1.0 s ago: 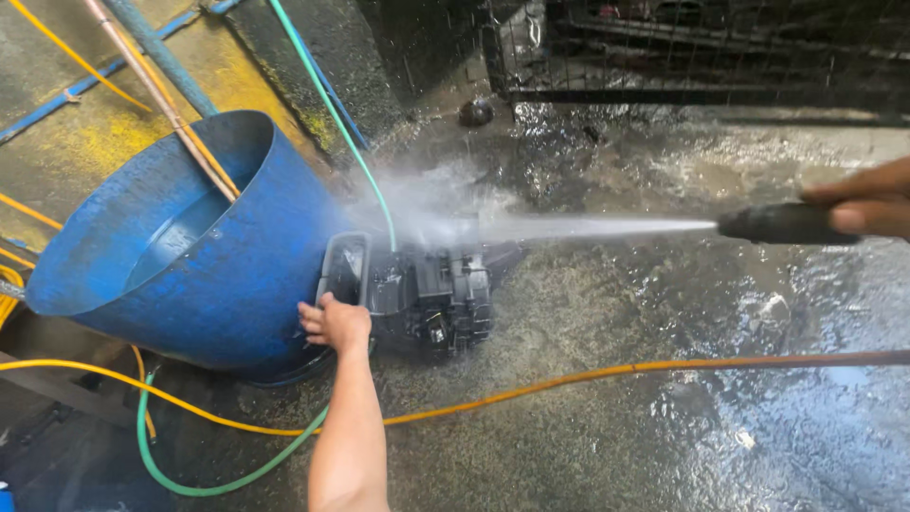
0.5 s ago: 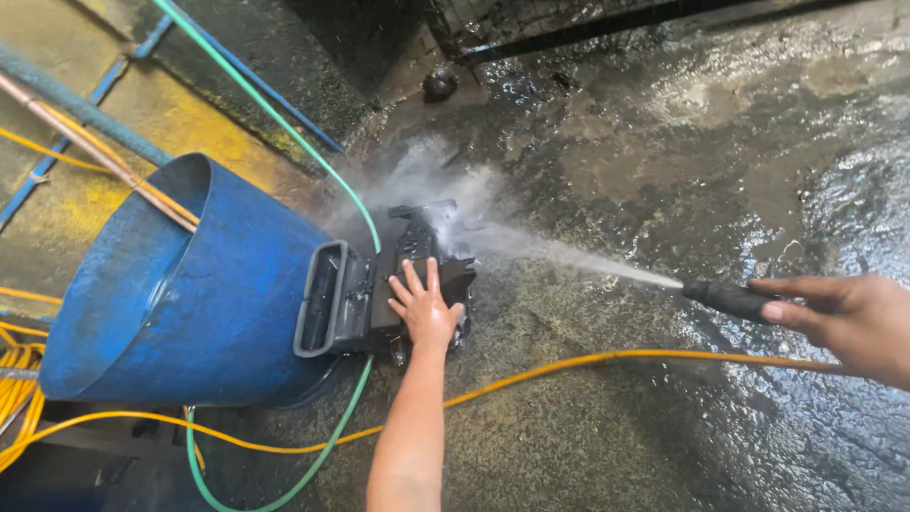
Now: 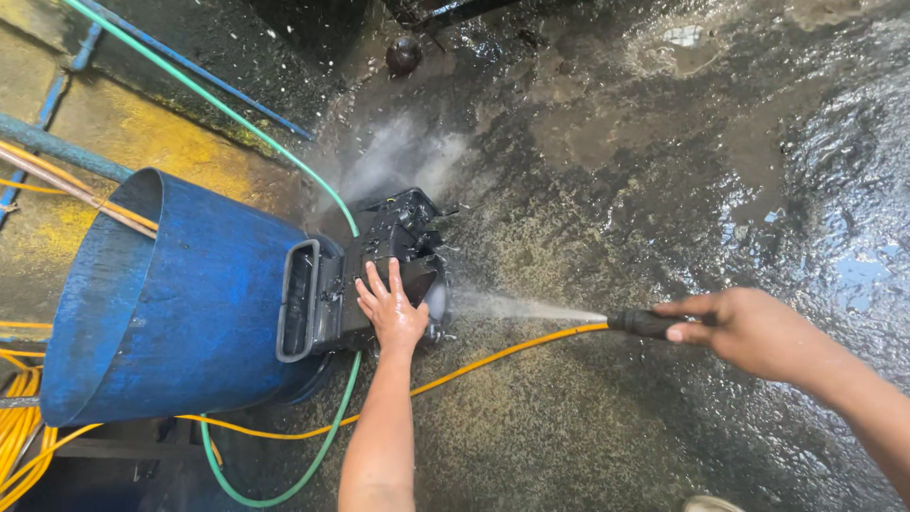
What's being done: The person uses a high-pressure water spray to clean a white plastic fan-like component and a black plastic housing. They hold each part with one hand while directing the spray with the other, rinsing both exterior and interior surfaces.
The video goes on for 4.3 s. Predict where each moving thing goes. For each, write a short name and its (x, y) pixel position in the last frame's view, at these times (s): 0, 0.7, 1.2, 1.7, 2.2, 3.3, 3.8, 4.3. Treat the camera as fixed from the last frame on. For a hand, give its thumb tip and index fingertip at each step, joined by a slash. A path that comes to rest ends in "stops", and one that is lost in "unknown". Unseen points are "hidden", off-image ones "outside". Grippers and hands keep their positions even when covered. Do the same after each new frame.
black plastic blower housing: (373, 280) (444, 266) (448, 263) (448, 257) (439, 242) (407, 264) (356, 232) (373, 207)
black spray nozzle with orange hose: (651, 323) (573, 316) (556, 294) (537, 278) (517, 278) (421, 284) (775, 311) (814, 184)
left hand: (425, 308)/(392, 260) (409, 265)/(380, 226) (424, 262)/(386, 223) (419, 260)/(380, 223) (410, 267)/(376, 234) (490, 312)/(477, 292) (419, 279)/(388, 263) (297, 241)/(327, 235)
right hand: (673, 338)/(662, 320) (594, 335)/(582, 296) (565, 310)/(570, 283) (544, 295)/(550, 271) (522, 289)/(520, 270) (423, 294)/(444, 278) (819, 337)/(808, 299) (844, 185)/(843, 167)

